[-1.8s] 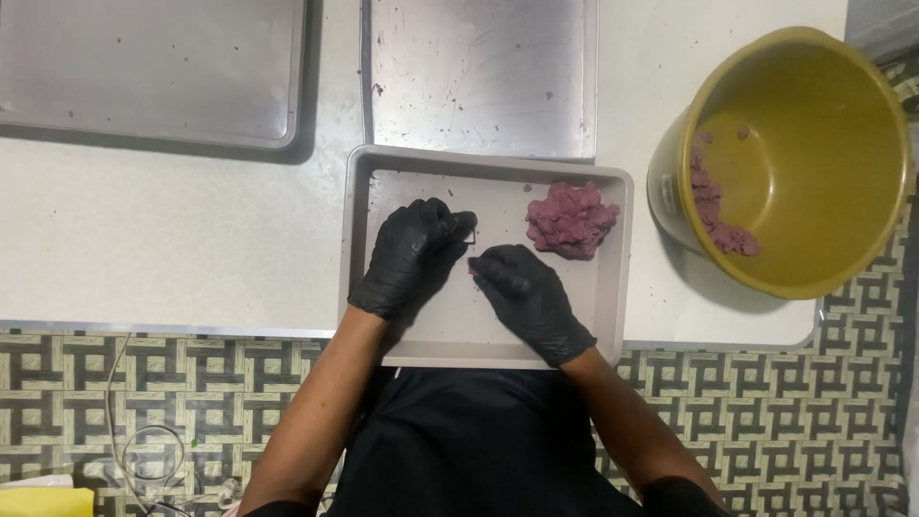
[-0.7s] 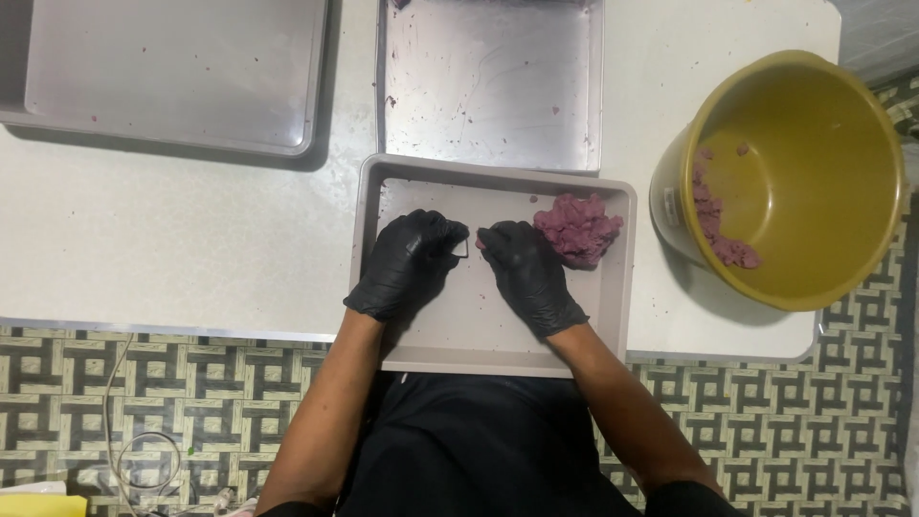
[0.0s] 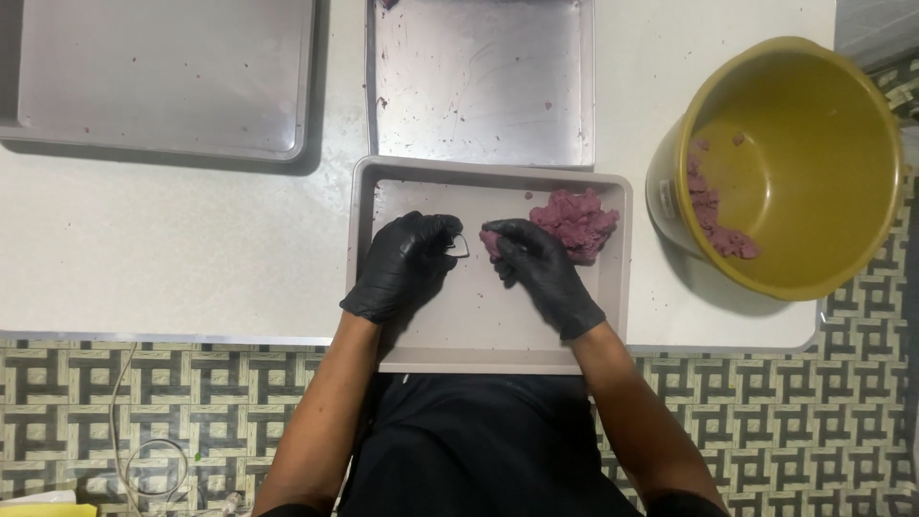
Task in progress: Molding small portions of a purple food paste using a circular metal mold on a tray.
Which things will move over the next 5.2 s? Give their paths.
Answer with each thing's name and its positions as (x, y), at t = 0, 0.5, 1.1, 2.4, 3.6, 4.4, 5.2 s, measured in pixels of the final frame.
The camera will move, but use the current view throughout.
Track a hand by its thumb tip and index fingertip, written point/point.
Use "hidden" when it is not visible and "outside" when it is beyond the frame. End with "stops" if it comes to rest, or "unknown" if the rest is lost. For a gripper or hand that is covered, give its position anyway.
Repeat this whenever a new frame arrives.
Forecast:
small heart-shaped metal mold: (458, 247) (464, 252) (463, 253) (468, 253) (473, 249) stops
small portion of purple paste: (491, 241) (472, 245) (464, 251) (468, 255) (474, 246) (475, 243) (478, 238)
left hand: (451, 265)/(456, 236) (462, 271)/(466, 246) (465, 269)/(464, 255) (468, 261)/(474, 245) (477, 262)/(475, 247) (473, 253)/(468, 249) (489, 293)/(485, 241)
right hand: (497, 239)/(490, 226) (472, 247)/(474, 232) (472, 256)/(469, 250) (471, 266)/(472, 252) (490, 255)/(493, 236) (485, 246)/(480, 235) (484, 250)/(484, 239)

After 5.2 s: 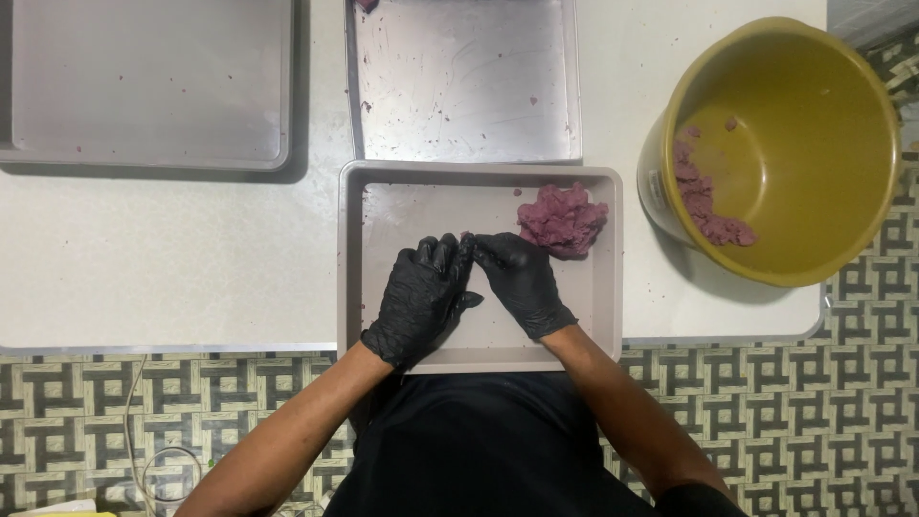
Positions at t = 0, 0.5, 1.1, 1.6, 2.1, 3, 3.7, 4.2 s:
left hand: (479, 291)/(472, 241) (469, 257)/(472, 248) (463, 249)/(470, 250) (452, 258)/(460, 261) (463, 259)/(461, 255) (468, 302)/(475, 259) (475, 316)/(465, 259) (474, 317)/(462, 259)
right hand: (471, 249)/(471, 238) (479, 254)/(476, 244) (470, 269)/(472, 262) (480, 254)/(488, 244) (473, 259)/(475, 248) (479, 262)/(477, 249) (459, 239)/(472, 231) (462, 229)/(471, 230)

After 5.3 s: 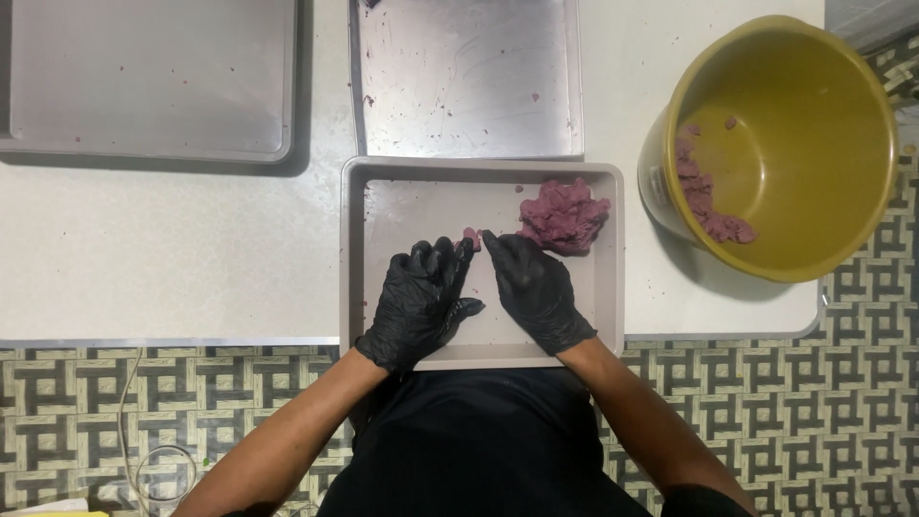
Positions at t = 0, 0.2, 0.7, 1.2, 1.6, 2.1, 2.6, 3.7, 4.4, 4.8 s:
left hand: (479, 304)/(471, 244) (468, 290)/(459, 236) (453, 274)/(449, 224) (453, 265)/(451, 248) (455, 270)/(450, 238) (460, 272)/(454, 246) (467, 261)/(461, 252) (448, 256)/(448, 251) (442, 253)/(450, 255) (442, 256)/(451, 259)
right hand: (487, 256)/(492, 242) (495, 277)/(471, 245) (503, 271)/(466, 240) (491, 275)/(462, 243) (505, 275)/(468, 239) (483, 265)/(481, 234) (478, 252)/(483, 240) (469, 281)/(468, 237) (467, 255)/(456, 229) (458, 252)/(457, 230)

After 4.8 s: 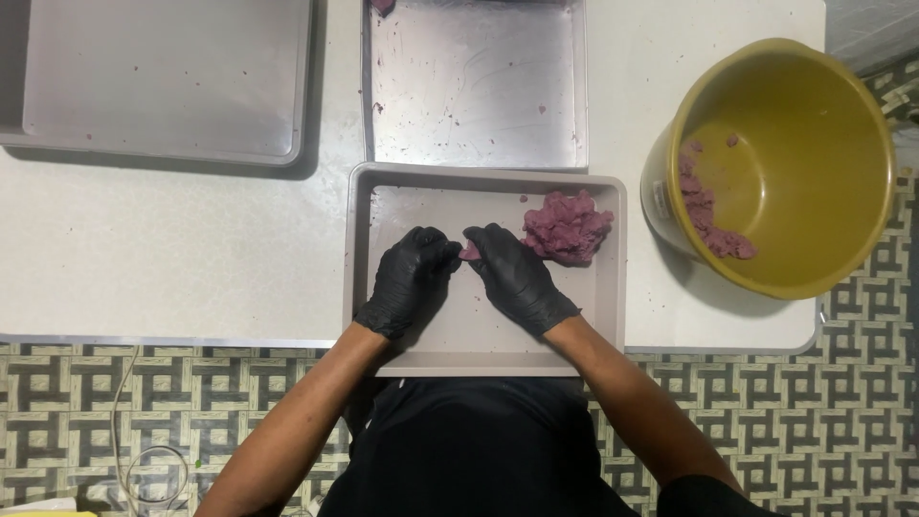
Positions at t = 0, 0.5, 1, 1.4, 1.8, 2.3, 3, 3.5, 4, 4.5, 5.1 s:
small heart-shaped metal mold: (470, 251) (470, 251) (470, 252) (470, 251) (471, 252) (473, 250) (454, 227) (440, 218) stops
left hand: (449, 262)/(458, 266) (446, 263)/(459, 265) (446, 262)/(460, 263) (447, 265)/(461, 261) (447, 263)/(462, 259) (451, 263)/(463, 258) (444, 231)/(450, 230) (432, 213)/(434, 216) stops
right hand: (464, 258)/(464, 237) (470, 267)/(465, 235) (472, 266)/(469, 232) (470, 265)/(469, 233) (471, 262)/(470, 232) (470, 264)/(469, 236) (490, 257)/(491, 222) (489, 248)/(479, 233) (492, 252)/(491, 253) (506, 251)/(523, 227) (492, 252)/(485, 214)

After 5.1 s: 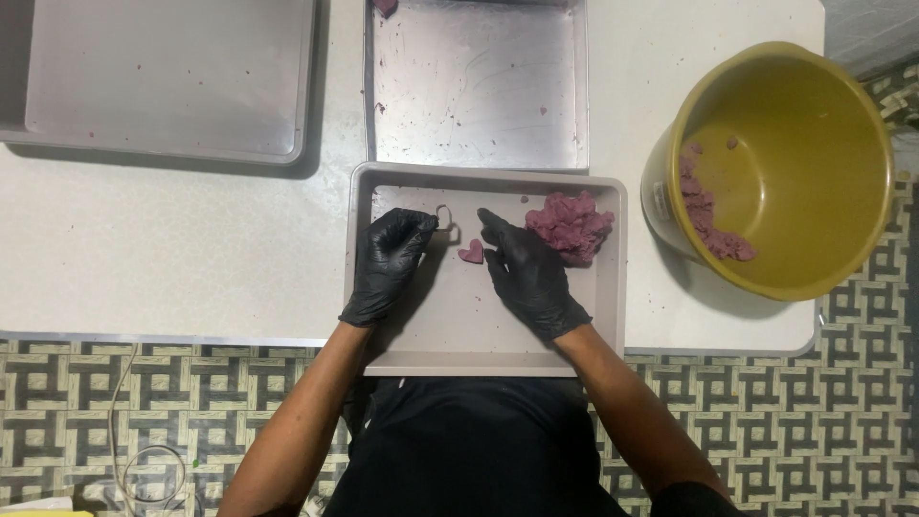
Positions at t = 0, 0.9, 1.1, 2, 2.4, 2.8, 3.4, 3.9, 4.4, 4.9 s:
small heart-shaped metal mold: (441, 218) (441, 217) (441, 218) (440, 217) (434, 214) (419, 207) stops
small portion of purple paste: (472, 251) (471, 252) (472, 254) (468, 263) (467, 258) (445, 143) (376, 15) (372, 14) (372, 16) (372, 22)
left hand: (432, 216)/(434, 221) (436, 216)/(437, 222) (434, 217)/(437, 222) (433, 215)/(437, 221) (426, 212)/(429, 216) (411, 210)/(411, 210) (398, 214)/(403, 217) (396, 209)/(400, 226) stops
right hand: (492, 252)/(485, 214) (496, 251)/(473, 214) (489, 251)/(467, 221) (469, 273)/(461, 224) (469, 262)/(462, 222) (430, 147)/(441, 110) (368, 18)/(379, 2) (371, 19)/(377, 5) (373, 15)/(387, 8) (392, 26)/(393, 4)

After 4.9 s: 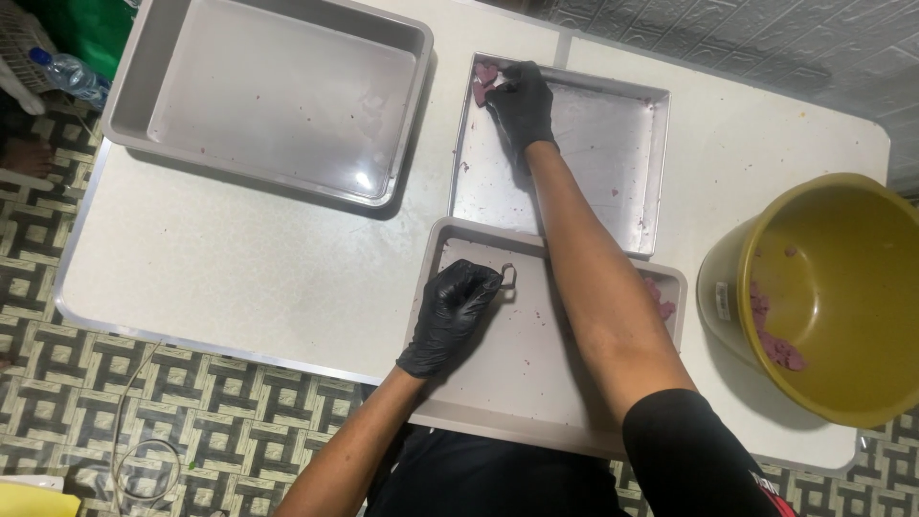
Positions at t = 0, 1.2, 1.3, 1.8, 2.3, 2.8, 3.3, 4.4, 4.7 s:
small heart-shaped metal mold: (505, 276) (504, 276) (503, 276) (504, 274) (505, 274) (502, 273) (516, 282) stops
left hand: (493, 277)/(493, 290) (493, 277)/(489, 296) (492, 277)/(491, 293) (503, 286)/(487, 302) (492, 277)/(492, 291) (489, 275)/(489, 290) (505, 285)/(509, 291) (516, 282)/(514, 287) (516, 286)/(515, 290)
right hand: (497, 97)/(501, 78) (506, 88)/(503, 71) (516, 90)/(504, 68) (523, 82)/(520, 56) (493, 83)/(508, 51) (526, 85)/(524, 46) (556, 118)/(584, 63) (568, 345)/(555, 322) (539, 345)/(541, 323)

